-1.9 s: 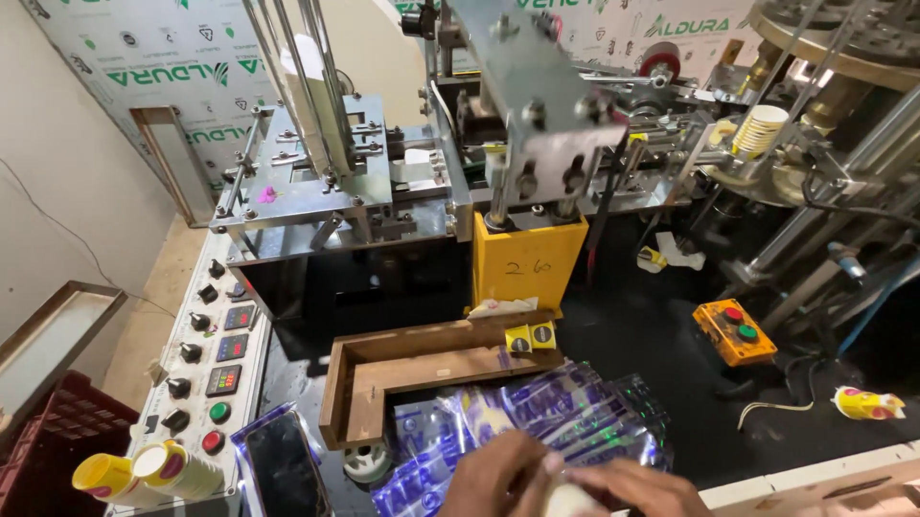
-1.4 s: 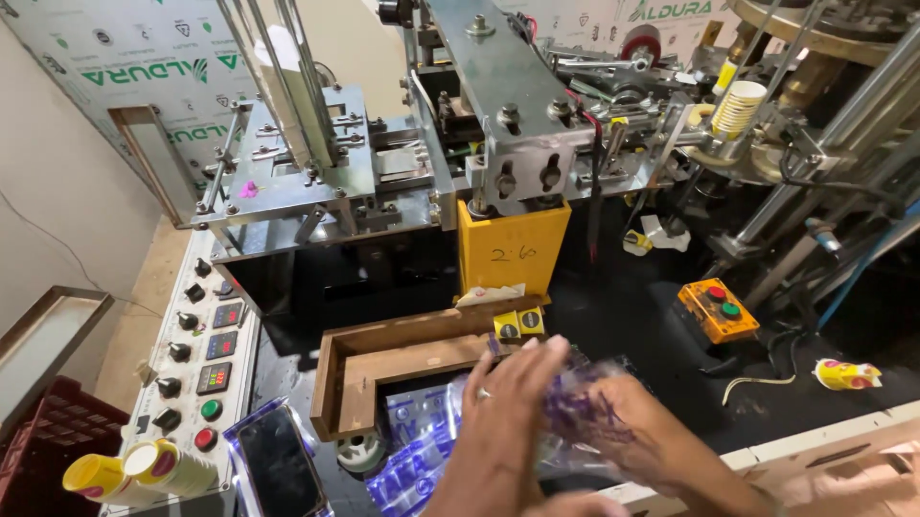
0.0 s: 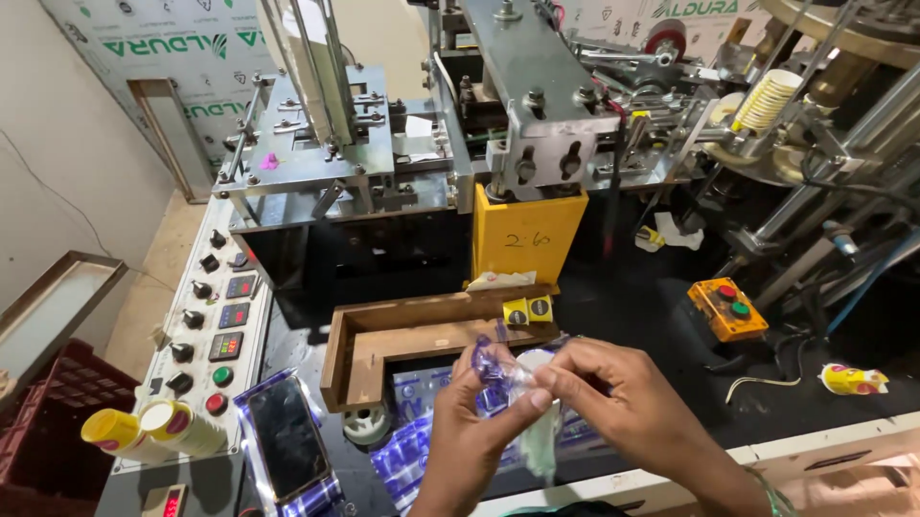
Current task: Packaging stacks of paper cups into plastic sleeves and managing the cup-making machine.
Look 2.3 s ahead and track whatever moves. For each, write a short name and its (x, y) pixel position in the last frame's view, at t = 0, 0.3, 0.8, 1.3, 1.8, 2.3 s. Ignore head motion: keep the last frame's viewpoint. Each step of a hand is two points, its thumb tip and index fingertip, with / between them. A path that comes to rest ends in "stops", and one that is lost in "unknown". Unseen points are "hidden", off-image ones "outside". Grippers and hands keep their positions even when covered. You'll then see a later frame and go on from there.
stack of paper cups in plastic sleeve: (538, 416) (540, 452) (522, 450) (563, 406) (411, 365) (417, 351)
pair of yellow paper cups: (528, 310) (528, 310) (528, 310) (528, 310) (527, 314) (392, 322)
left hand: (535, 392)/(520, 365) (533, 405)/(525, 391) (519, 397)/(512, 401) (547, 436)/(540, 388) (418, 427)/(420, 393) (439, 411)/(411, 384)
right hand: (550, 378)/(551, 389) (564, 366)/(550, 364) (542, 394)/(529, 372) (616, 321)/(608, 322) (543, 320)/(577, 295) (500, 346)/(497, 330)

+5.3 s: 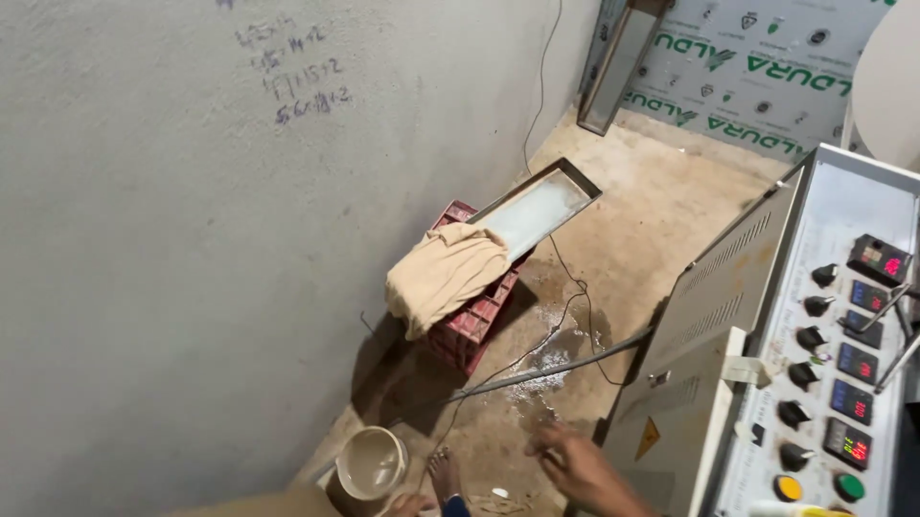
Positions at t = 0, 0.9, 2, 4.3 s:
beige cloth: (443, 270) (448, 243) (419, 217) hidden
stack of curved white paper blanks: hidden hidden (453, 266) outside
left hand: outside/(433, 505) (506, 262)/(513, 254) (418, 288)/(420, 285) outside
right hand: (543, 461)/(532, 454) (556, 320)/(559, 325) (455, 269)/(465, 231) outside

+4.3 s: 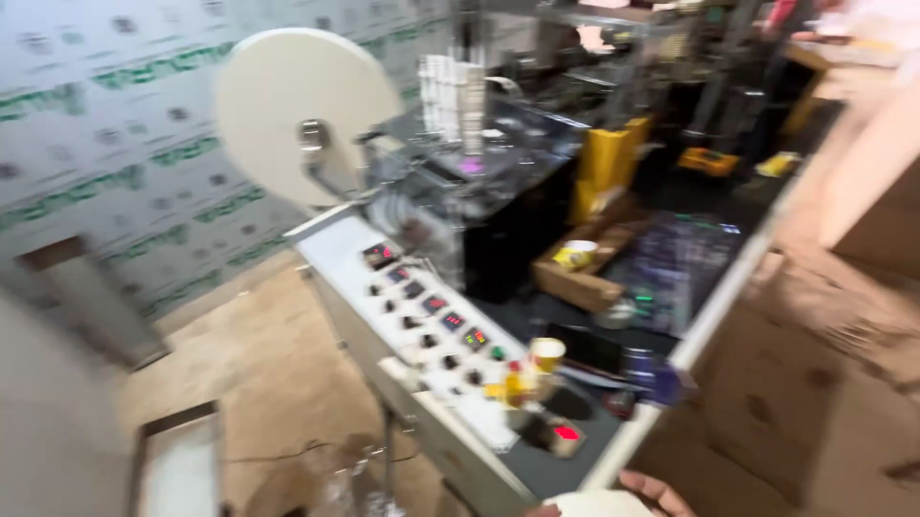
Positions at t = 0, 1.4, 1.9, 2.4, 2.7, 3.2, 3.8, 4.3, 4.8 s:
stack of curved white paper blanks: (601, 506) (819, 336) (760, 275) (607, 317) (584, 315) (605, 298) (604, 301) (608, 294) (612, 294)
bundle of curved white paper blanks: hidden hidden hidden hidden hidden hidden (695, 309) (668, 249) (682, 236)
left hand: (541, 501)/(522, 468) (862, 319)/(821, 264) (789, 243)/(782, 265) (632, 301)/(612, 301) (607, 302)/(590, 304) (618, 304)/(600, 289) (668, 348)/(656, 340) (633, 305)/(618, 280) (623, 306)/(609, 292)
right hand: (662, 490)/(635, 488) (831, 380)/(839, 347) (813, 274)/(800, 232) (752, 286)/(730, 256) (699, 281)/(682, 273) (646, 280)/(624, 261) (697, 322)/(673, 307) (678, 276)/(664, 260) (650, 281)/(628, 255)

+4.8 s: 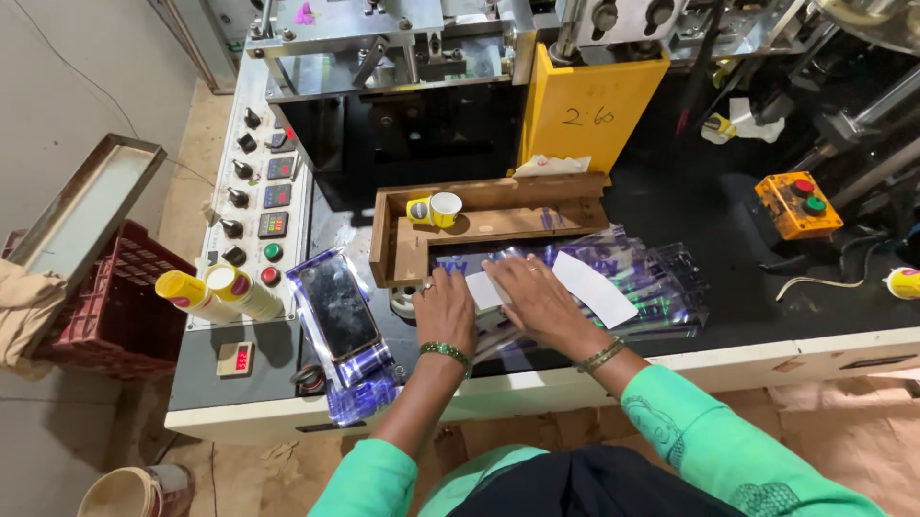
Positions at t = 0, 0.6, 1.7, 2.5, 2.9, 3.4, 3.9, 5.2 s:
left hand: (459, 314)/(455, 287) (502, 385)/(499, 378) (474, 360)/(471, 331) (449, 311)/(445, 273) (473, 343)/(469, 312) (501, 390)/(499, 378) (455, 310)/(452, 288) (501, 373)/(507, 357)
right hand: (507, 311)/(495, 262) (554, 391)/(540, 362) (532, 363)/(518, 316) (583, 313)/(598, 280) (546, 343)/(557, 294) (550, 391)/(542, 358) (586, 314)/(609, 292) (559, 373)/(550, 348)

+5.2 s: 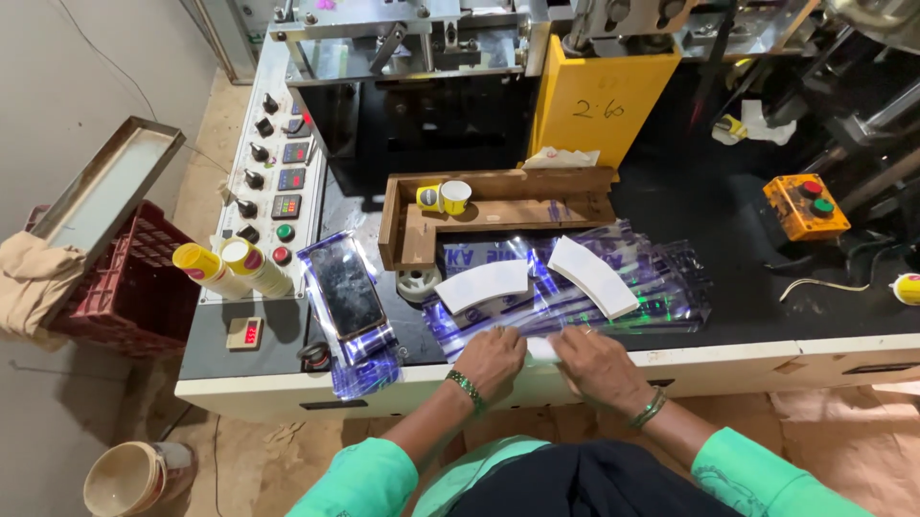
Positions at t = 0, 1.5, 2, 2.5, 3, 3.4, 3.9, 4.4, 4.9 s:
left hand: (504, 361)/(511, 346) (480, 319)/(484, 282) (478, 324)/(475, 299) (516, 381)/(517, 367) (517, 381)/(518, 362) (513, 384)/(514, 368) (488, 327)/(494, 283) (463, 303)/(461, 279) (461, 309)/(459, 286)
right hand: (562, 363)/(554, 338) (573, 337)/(583, 307) (574, 314)/(595, 269) (569, 391)/(559, 348) (575, 385)/(567, 344) (573, 386)/(559, 348) (598, 329)/(609, 291) (596, 304)/(624, 269) (598, 298)/(622, 272)

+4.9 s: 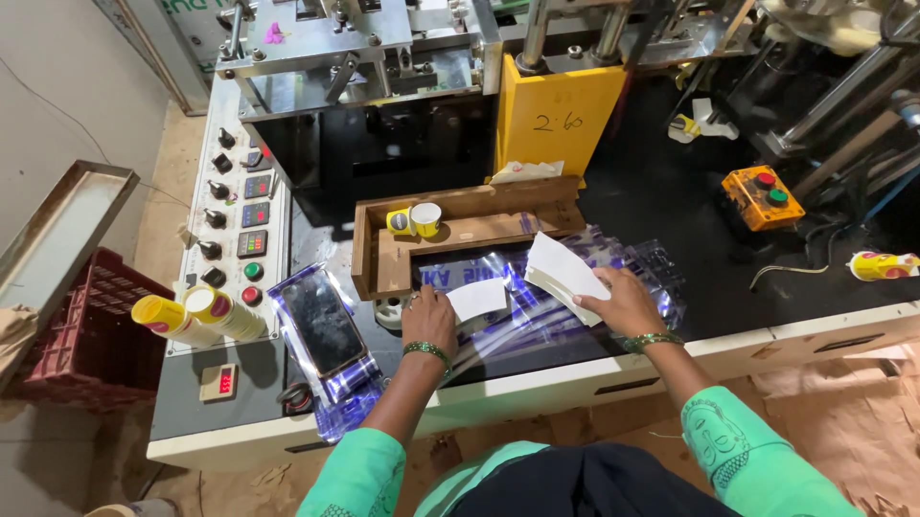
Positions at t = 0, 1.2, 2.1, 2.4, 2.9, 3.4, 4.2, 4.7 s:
bundle of curved white paper blanks: (568, 276) (565, 271) (558, 263) (563, 275) (563, 275) (568, 267) (590, 290) (597, 317)
left hand: (441, 327)/(436, 304) (555, 297)/(559, 274) (437, 315)/(435, 301) (441, 318)/(434, 294) (483, 394)/(485, 374) (533, 282)/(547, 257) (565, 317)/(595, 254) (560, 330)/(576, 292)
right hand: (575, 301)/(595, 273) (568, 297)/(591, 276) (521, 292)/(524, 274) (481, 318)/(472, 278) (531, 400)/(521, 360) (572, 305)/(583, 274) (587, 319)/(605, 276) (613, 343)/(610, 299)

